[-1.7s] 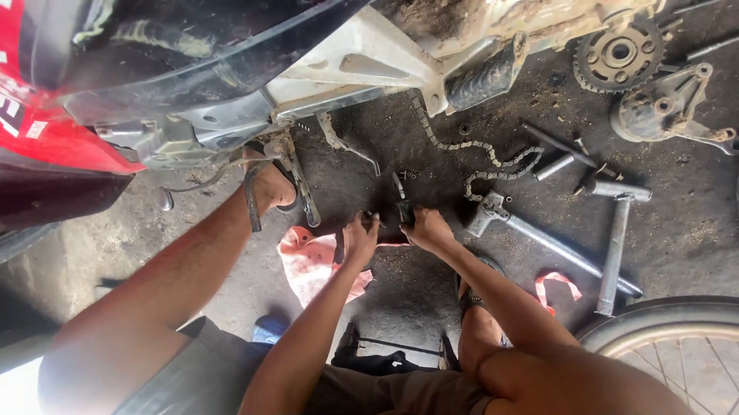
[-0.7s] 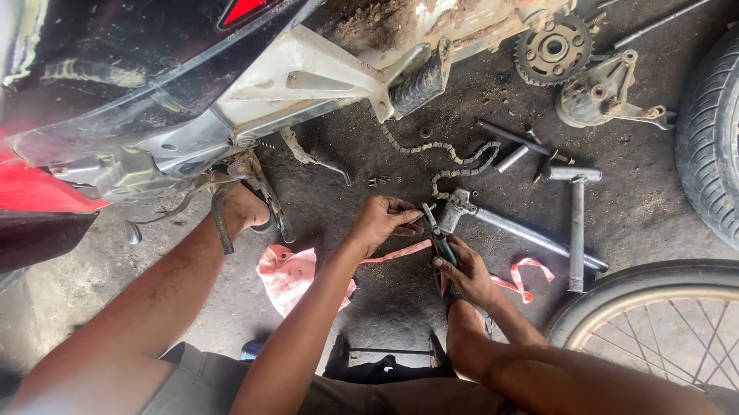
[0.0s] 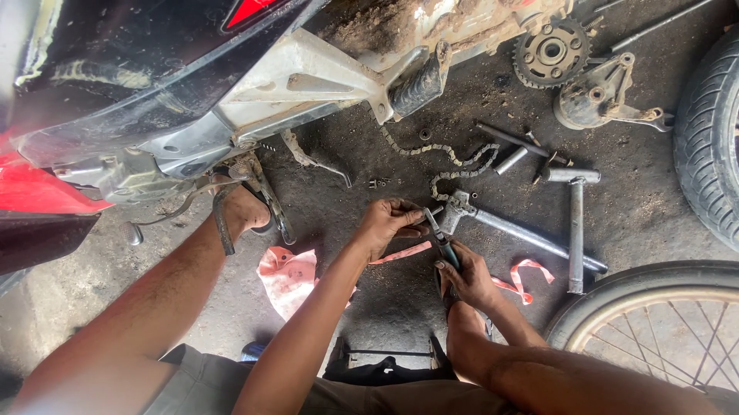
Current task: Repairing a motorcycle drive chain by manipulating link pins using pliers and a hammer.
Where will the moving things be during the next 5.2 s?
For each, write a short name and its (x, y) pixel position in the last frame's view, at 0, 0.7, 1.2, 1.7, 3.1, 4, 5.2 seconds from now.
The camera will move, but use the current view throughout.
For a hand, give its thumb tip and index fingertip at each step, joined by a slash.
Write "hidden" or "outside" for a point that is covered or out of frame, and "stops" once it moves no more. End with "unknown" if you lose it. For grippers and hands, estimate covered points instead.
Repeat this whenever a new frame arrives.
pliers with dark green handles: (441, 240) (439, 248) (445, 244) (415, 216) (436, 202) (441, 208) (443, 210)
left hand: (422, 214)/(419, 211) (431, 216)/(428, 214) (447, 247)/(452, 228) (432, 224)/(435, 241) (432, 210)/(419, 201) (427, 230)/(419, 208) (427, 231)/(420, 208)
right hand: (438, 263)/(447, 268) (429, 271)/(437, 286) (449, 251)/(450, 266) (443, 257)/(445, 259) (471, 211)/(472, 207) stops

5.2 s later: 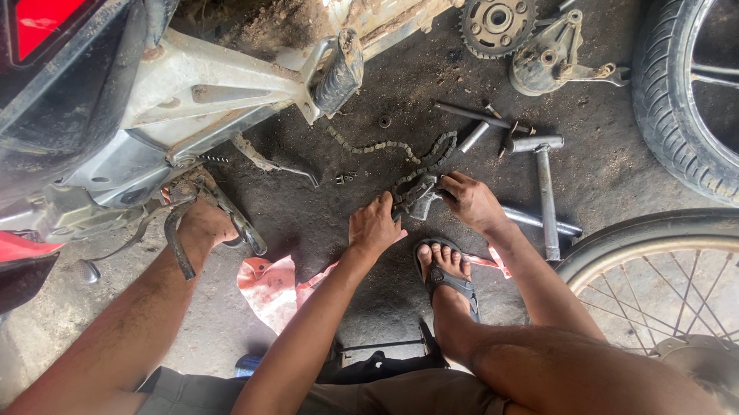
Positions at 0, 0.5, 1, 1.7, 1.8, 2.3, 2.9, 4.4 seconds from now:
pliers with dark green handles: (410, 197) (409, 198) (407, 200) (401, 198) (402, 193) (404, 205) (407, 202) (378, 176)
steel hammer with cylindrical head: (544, 187) (541, 173) (485, 211) (455, 211) (446, 212) (458, 219) (504, 177) (504, 177)
left hand: (396, 221)/(387, 199) (395, 222)/(386, 199) (394, 221)/(386, 194) (396, 227)/(388, 195) (394, 222)/(388, 195) (392, 224)/(387, 200) (397, 222)/(388, 197) (398, 186)/(390, 193)
right hand: (440, 197)/(443, 193) (525, 190)/(561, 182) (472, 232)/(484, 226) (468, 249)/(483, 233) (456, 247)/(469, 235) (464, 247)/(480, 236) (453, 206)/(451, 184) (430, 208)/(439, 193)

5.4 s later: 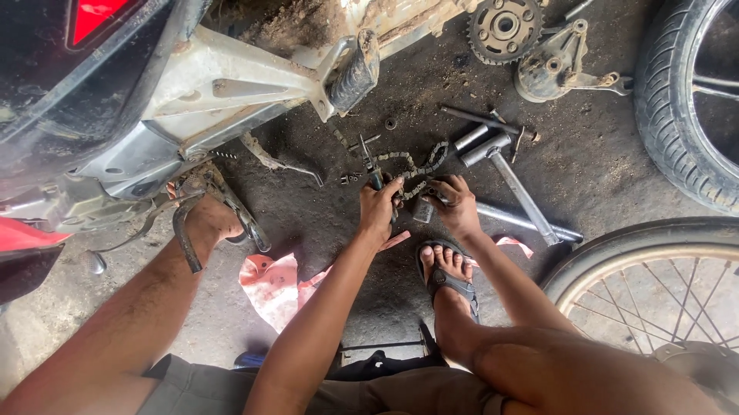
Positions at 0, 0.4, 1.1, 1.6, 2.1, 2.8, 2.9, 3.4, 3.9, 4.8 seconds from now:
pliers with dark green handles: (374, 173) (376, 172) (382, 173) (388, 175) (409, 197) stops
motorcycle drive chain: (413, 171) (414, 169) (421, 156) (419, 157) (422, 155) (422, 155) (422, 155) (423, 155) (424, 154) (420, 163)
small steel pin punch: (368, 141) (370, 140) (385, 146) (398, 150) hidden hidden hidden hidden hidden hidden
left hand: (401, 180)/(393, 185) (404, 181)/(394, 184) (403, 185)/(395, 191) (399, 179)/(388, 175) (399, 213)/(394, 196) (398, 217)/(393, 202) (398, 217)/(392, 203) (398, 217)/(392, 201) (398, 217)/(392, 199) (403, 207)/(403, 195)
right hand: (425, 197)/(428, 184) (422, 195)/(422, 186) (436, 194)/(434, 189) (435, 200)/(437, 196) (435, 200)/(441, 196) (436, 201)/(440, 197) (436, 202)/(441, 198) (435, 201)/(442, 197) (436, 202)/(441, 194) (440, 197)/(443, 196)

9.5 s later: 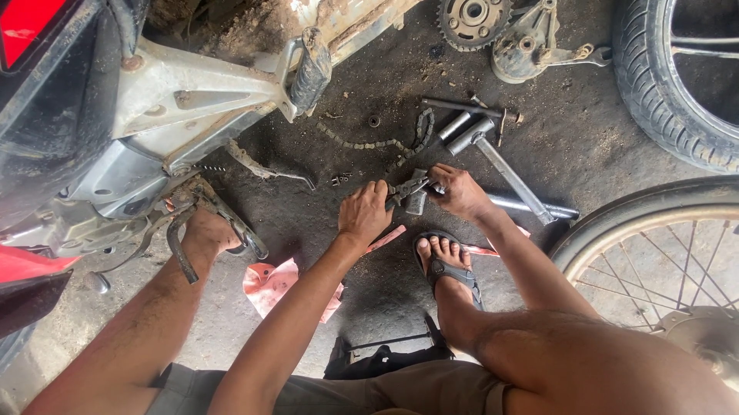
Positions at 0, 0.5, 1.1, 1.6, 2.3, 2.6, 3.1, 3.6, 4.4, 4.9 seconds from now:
pliers with dark green handles: (402, 190) (401, 190) (401, 189) (401, 189) (400, 187) (401, 186) (398, 162) (388, 174) (362, 179) (371, 178)
motorcycle drive chain: (406, 152) (406, 152) (407, 151) (406, 151) (407, 150) (407, 150) (414, 135) (373, 161) (379, 156) (385, 157)
small steel pin punch: hidden hidden hidden hidden hidden hidden hidden (396, 151) (365, 154) (376, 155)
left hand: (391, 209)/(381, 192) (391, 207)/(380, 192) (391, 206)/(380, 193) (389, 206)/(379, 193) (384, 198)/(377, 192) (387, 204)/(380, 192) (393, 175)/(385, 156) (393, 192)/(384, 183) (378, 180)/(367, 184) (378, 182)/(363, 183)

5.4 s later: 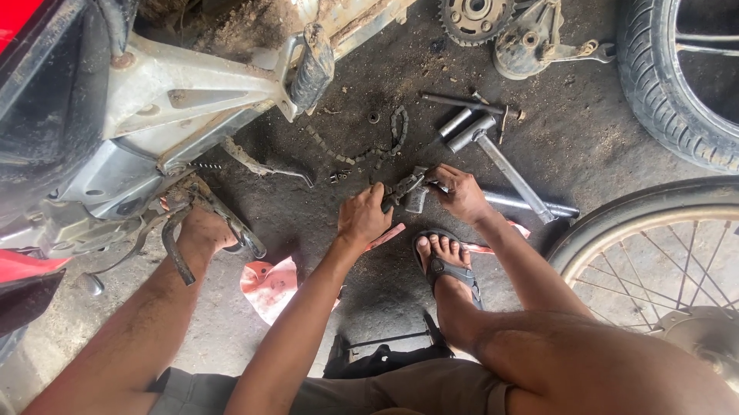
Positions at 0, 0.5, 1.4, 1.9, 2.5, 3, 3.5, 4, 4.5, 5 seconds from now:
pliers with dark green handles: (398, 190) (399, 190) (400, 191) (400, 191) (400, 191) (401, 190) (402, 191) (404, 187) (404, 185) (380, 172)
motorcycle drive chain: (385, 153) (386, 153) (385, 154) (386, 153) (387, 152) (388, 153) (388, 152) (393, 149) (396, 143) (398, 135)
left hand: (390, 211)/(381, 194) (391, 212)/(382, 198) (390, 213)/(382, 200) (390, 213)/(381, 200) (390, 212)/(381, 197) (391, 213)/(382, 199) (390, 213)/(381, 198) (389, 211)/(381, 192) (388, 201)/(381, 190) (391, 181)/(379, 187)

